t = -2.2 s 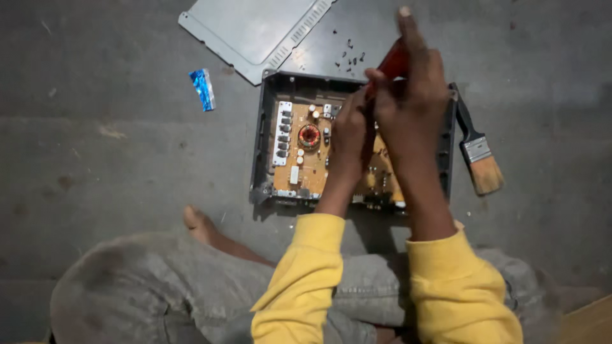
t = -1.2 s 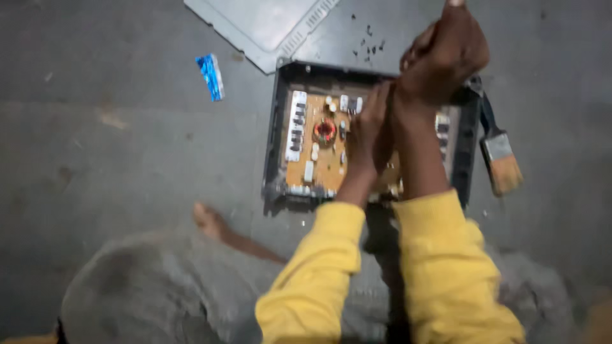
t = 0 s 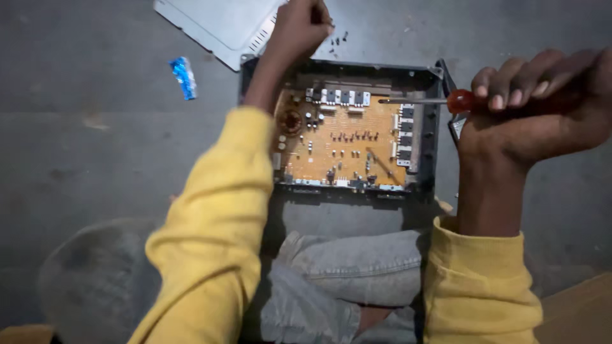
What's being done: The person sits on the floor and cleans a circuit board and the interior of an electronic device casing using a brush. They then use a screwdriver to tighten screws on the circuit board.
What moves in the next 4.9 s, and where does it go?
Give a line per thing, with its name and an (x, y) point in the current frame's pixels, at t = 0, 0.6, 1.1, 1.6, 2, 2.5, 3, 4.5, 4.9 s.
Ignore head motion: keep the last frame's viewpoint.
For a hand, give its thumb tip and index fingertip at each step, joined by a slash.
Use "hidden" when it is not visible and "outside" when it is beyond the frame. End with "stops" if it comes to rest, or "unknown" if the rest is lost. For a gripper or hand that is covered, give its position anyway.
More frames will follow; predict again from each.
red-handled screwdriver: (466, 100) (413, 130) (356, 115) (301, 104) (303, 98) (323, 97) (324, 97) (282, 96) (280, 96)
small black screw: hidden (330, 123) (304, 114) (272, 109) (269, 106) (262, 107) (264, 104) (265, 110) (265, 109)
left hand: (326, 30)/(324, 20) (310, 121)/(320, 121) (293, 115)/(304, 111) (296, 124)/(281, 96) (287, 120)/(283, 93) (253, 108)/(264, 96) (251, 104)/(272, 96) (282, 122)/(275, 104) (282, 122)/(274, 104)
right hand: (611, 71)/(534, 110) (550, 74)/(486, 121) (452, 75)/(414, 108) (367, 65)/(344, 96) (367, 56)/(340, 86) (410, 49)/(377, 90) (414, 54)/(377, 89) (322, 45)/(317, 82) (319, 45)/(316, 81)

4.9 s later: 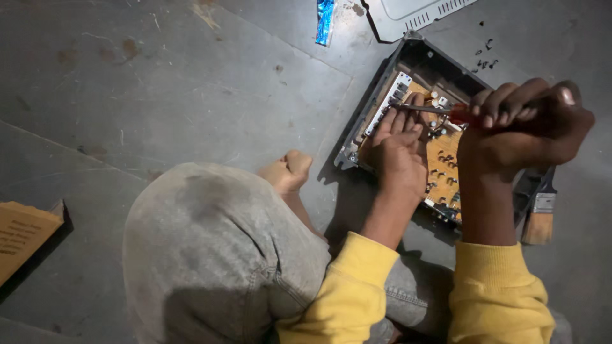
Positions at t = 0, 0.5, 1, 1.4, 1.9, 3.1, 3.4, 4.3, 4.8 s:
red-handled screwdriver: (462, 114) (461, 114) (457, 115) (451, 114) (441, 114) (472, 61) (479, 62) (491, 83) (495, 89)
left hand: (415, 131)/(399, 102) (416, 132)/(403, 102) (415, 135)/(405, 102) (412, 137)/(402, 104) (411, 132)/(402, 99) (404, 115)/(397, 88) (406, 114)/(398, 101) (410, 120)/(400, 104) (413, 115)/(399, 109)
right hand: (572, 95)/(526, 124) (570, 94)/(525, 123) (565, 90)/(521, 122) (556, 89)/(513, 121) (536, 85)/(500, 119) (461, 63)/(545, 1) (462, 60)/outside (462, 85)/(560, 5) (458, 85)/(554, 20)

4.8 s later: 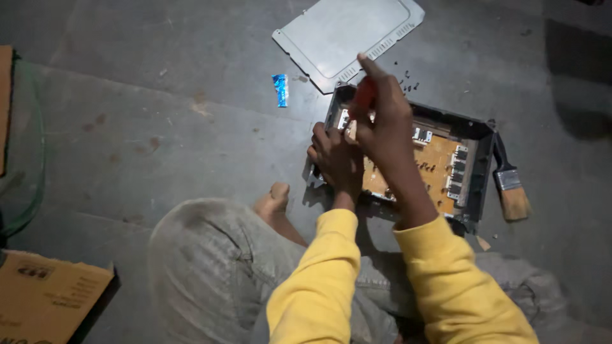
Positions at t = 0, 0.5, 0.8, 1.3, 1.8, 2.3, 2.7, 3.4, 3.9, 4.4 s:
red-handled screwdriver: (361, 101) (354, 98) (359, 95) (355, 102) (354, 94) (362, 87) (366, 87) (548, 164) (580, 178) (571, 195)
left hand: (349, 133)/(340, 132) (352, 133)/(338, 126) (350, 139)/(337, 125) (352, 125)/(338, 110) (361, 119)/(359, 116) (364, 135)/(358, 122) (365, 136)/(358, 119) (394, 132)/(404, 106) (399, 75)/(403, 66) (469, 155)/(467, 154)
right hand: (346, 105)/(362, 59) (355, 102)/(353, 56) (346, 98)/(359, 53) (342, 101)/(354, 56) (353, 109)/(352, 61) (341, 83)/(342, 93) (344, 94)/(357, 110) outside/(572, 170) outside outside

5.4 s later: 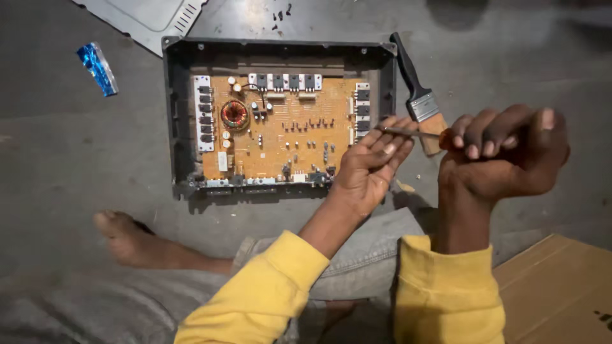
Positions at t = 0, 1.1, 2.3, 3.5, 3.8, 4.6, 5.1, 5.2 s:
red-handled screwdriver: (447, 140) (417, 119) (431, 74) (432, 67) (414, 64) (428, 84) stops
left hand: (392, 148)/(396, 121) (386, 149)/(389, 111) (377, 126)/(377, 105) (356, 126)/(370, 100) (358, 131)/(371, 96) (360, 131)/(388, 99) (380, 120)/(387, 98) (390, 117)/(392, 97)
right hand: (556, 118)/(506, 157) (482, 81)/(475, 114) (417, 68)/outside (424, 70)/(468, 10) (422, 73)/(451, 14) (418, 82)/(454, 27) (420, 65)/(455, 18) (417, 68)/(453, 22)

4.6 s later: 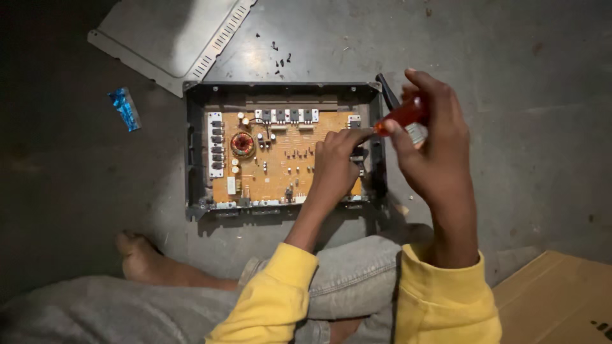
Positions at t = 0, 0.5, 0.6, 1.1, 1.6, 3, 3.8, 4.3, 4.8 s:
red-handled screwdriver: (397, 119) (395, 116) (396, 118) (400, 114) (396, 115) (424, 113) (446, 123) (438, 123) (427, 125)
left hand: (348, 159)/(370, 130) (364, 149)/(369, 130) (372, 146)/(373, 130) (369, 148)/(372, 126) (366, 152)/(372, 122) (276, 69)/(272, 55) (336, 126)/(342, 124) (324, 116)/(332, 127) (328, 116)/(338, 125)
right hand: (389, 118)/(411, 77) (390, 104)/(413, 70) (388, 107)/(412, 72) (387, 106)/(413, 66) (381, 105)/(403, 65) (427, 110)/(481, 91) (463, 113)/(518, 99) (448, 114)/(502, 102) (442, 120)/(489, 110)

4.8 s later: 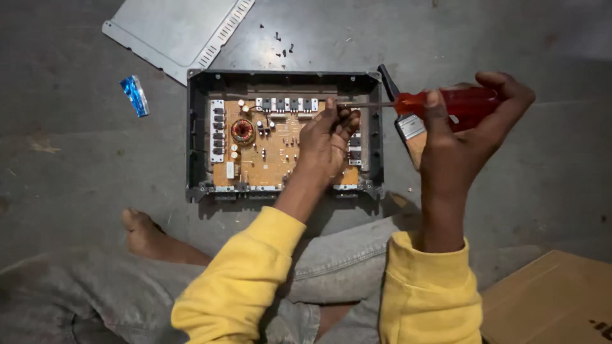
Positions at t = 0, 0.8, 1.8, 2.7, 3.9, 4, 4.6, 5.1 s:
red-handled screwdriver: (419, 104) (417, 106) (382, 106) (366, 76) (378, 63) (379, 63) (374, 63) (376, 67)
small black screw: (339, 105) (352, 108) (350, 113) (336, 115) hidden hidden hidden hidden
left hand: (328, 101)/(339, 111) (343, 110)/(352, 109) (357, 145)/(359, 114) (332, 131)/(328, 100) (350, 137)/(344, 93) (351, 138)/(344, 93) (349, 137)/(345, 92) (355, 140)/(346, 92)
right hand: (435, 98)/(480, 85) (430, 103)/(475, 90) (391, 101)/(416, 87) (371, 79)/(369, 26) (374, 60)/(397, 15) (373, 58)/(391, 11) (365, 57)/(388, 6) (370, 63)/(396, 5)

